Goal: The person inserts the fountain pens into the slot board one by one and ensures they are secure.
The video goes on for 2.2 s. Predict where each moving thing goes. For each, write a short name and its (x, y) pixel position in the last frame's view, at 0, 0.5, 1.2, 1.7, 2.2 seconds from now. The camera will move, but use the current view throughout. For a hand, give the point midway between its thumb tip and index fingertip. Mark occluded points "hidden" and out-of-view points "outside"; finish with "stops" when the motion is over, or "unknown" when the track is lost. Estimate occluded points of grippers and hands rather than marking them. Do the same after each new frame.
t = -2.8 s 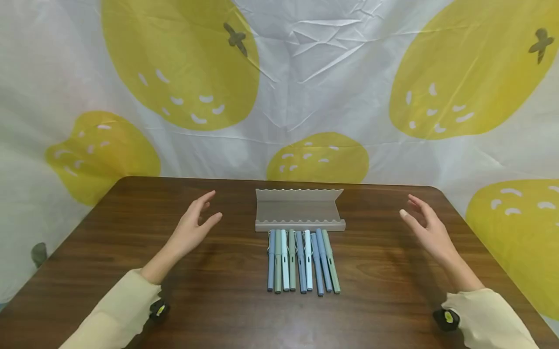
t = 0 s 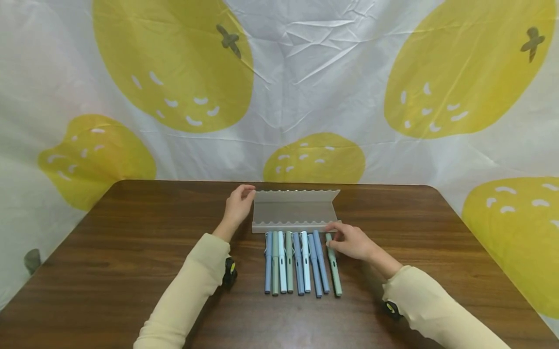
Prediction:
sage green fountain pen: (334, 264) (337, 265) (344, 259) (343, 246) (341, 238)
right hand: (326, 234) (325, 238) (330, 226) (336, 213) (337, 207)

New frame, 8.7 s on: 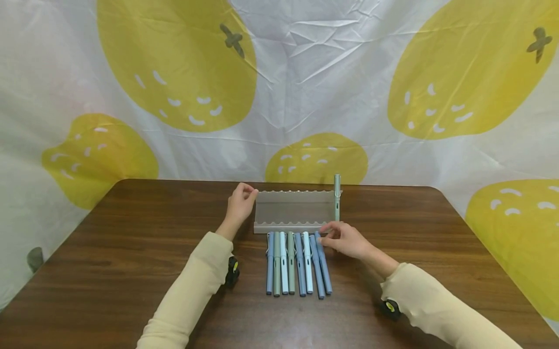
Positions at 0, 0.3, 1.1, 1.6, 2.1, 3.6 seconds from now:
slate blue fountain pen: (323, 262) (325, 263) (333, 265) (336, 266) (335, 247) hidden
right hand: (320, 233) (319, 235) (323, 238) (326, 235) (329, 217) unknown

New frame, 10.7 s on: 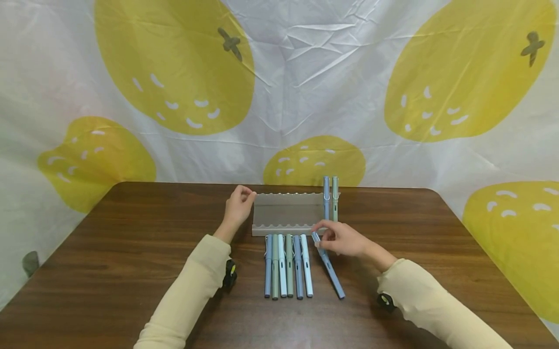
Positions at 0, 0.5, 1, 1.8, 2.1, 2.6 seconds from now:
slate blue fountain pen: (328, 266) (325, 255) (324, 245) (324, 224) (325, 216) hidden
right hand: (315, 234) (316, 225) (317, 216) (320, 198) (322, 191) unknown

